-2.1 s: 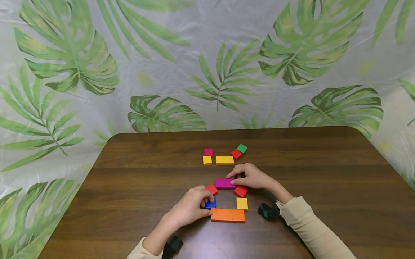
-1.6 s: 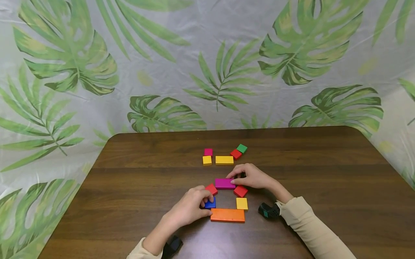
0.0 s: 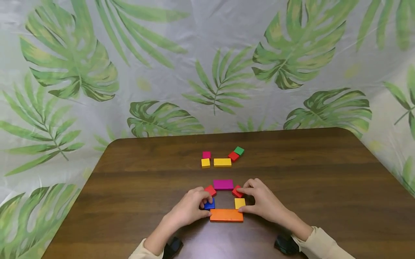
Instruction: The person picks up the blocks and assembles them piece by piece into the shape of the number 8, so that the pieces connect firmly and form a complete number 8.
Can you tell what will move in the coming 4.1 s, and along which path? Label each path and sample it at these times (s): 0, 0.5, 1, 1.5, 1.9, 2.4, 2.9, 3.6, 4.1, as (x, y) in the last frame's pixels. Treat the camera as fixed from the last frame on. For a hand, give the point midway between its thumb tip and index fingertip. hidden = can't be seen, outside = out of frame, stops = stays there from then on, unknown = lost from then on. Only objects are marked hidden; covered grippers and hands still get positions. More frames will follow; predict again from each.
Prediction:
yellow square block: (206, 163) (206, 163) (206, 163) (206, 163) (206, 163) (206, 163) (205, 164) (205, 164) (200, 171)
left hand: (214, 210) (214, 210) (214, 208) (206, 192) (199, 177) (203, 168) (208, 164) (208, 164) (202, 172)

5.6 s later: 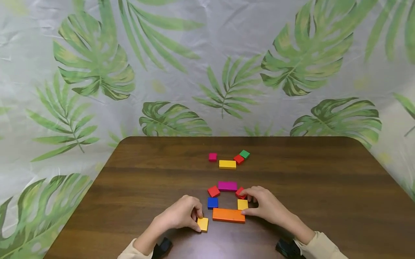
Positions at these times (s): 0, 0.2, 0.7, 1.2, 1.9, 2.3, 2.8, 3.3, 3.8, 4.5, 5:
left hand: (203, 224) (208, 225) (211, 225) (213, 224) (212, 225) (212, 218) (202, 179) (211, 161) (217, 157) (215, 160) (213, 161)

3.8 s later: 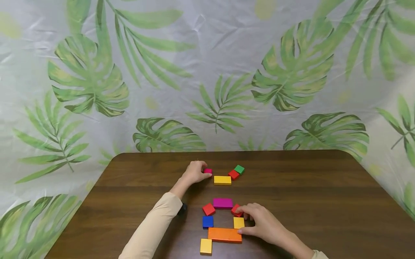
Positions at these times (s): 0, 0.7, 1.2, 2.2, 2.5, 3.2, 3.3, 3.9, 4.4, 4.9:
pink square block: (208, 172) (208, 172) (204, 175) (191, 189) (191, 189) (186, 209) (185, 212) (184, 231) (187, 258) outside
left hand: (211, 171) (209, 174) (208, 175) (196, 189) (195, 190) (190, 207) (189, 211) (188, 229) (191, 256) outside

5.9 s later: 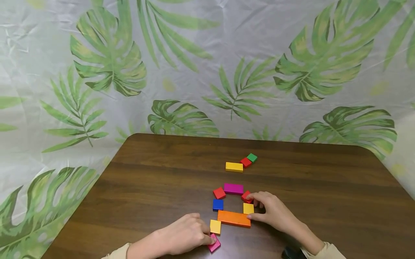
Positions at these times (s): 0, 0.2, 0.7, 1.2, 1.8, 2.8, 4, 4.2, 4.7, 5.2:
left hand: (212, 240) (213, 241) (217, 240) (217, 241) (218, 239) (221, 213) (221, 215) stops
right hand: (248, 208) (247, 208) (248, 208) (248, 209) (248, 208) (248, 208) (248, 208) (249, 205) (260, 181) (250, 165)

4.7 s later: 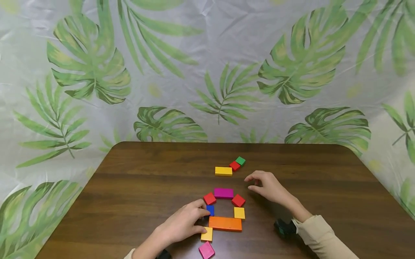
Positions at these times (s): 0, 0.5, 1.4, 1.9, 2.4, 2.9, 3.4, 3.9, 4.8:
red square block: (235, 165) (235, 167) (248, 176) (260, 194) (263, 219) (254, 237) (245, 238) stops
right hand: (249, 184) (239, 168) (251, 178) (264, 195) (266, 221) (257, 238) (247, 239) stops

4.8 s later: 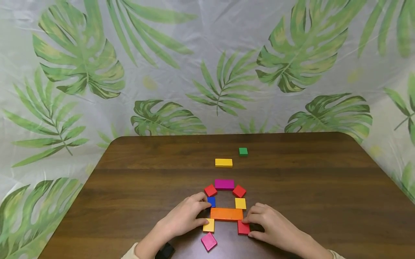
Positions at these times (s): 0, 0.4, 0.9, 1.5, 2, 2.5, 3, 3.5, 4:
green square block: (243, 151) (243, 151) (243, 151) (243, 151) (243, 151) (243, 151) (243, 152) (246, 157) (257, 174)
right hand: (247, 228) (247, 228) (246, 228) (247, 228) (250, 202) (251, 164) (247, 152) (250, 158) (261, 175)

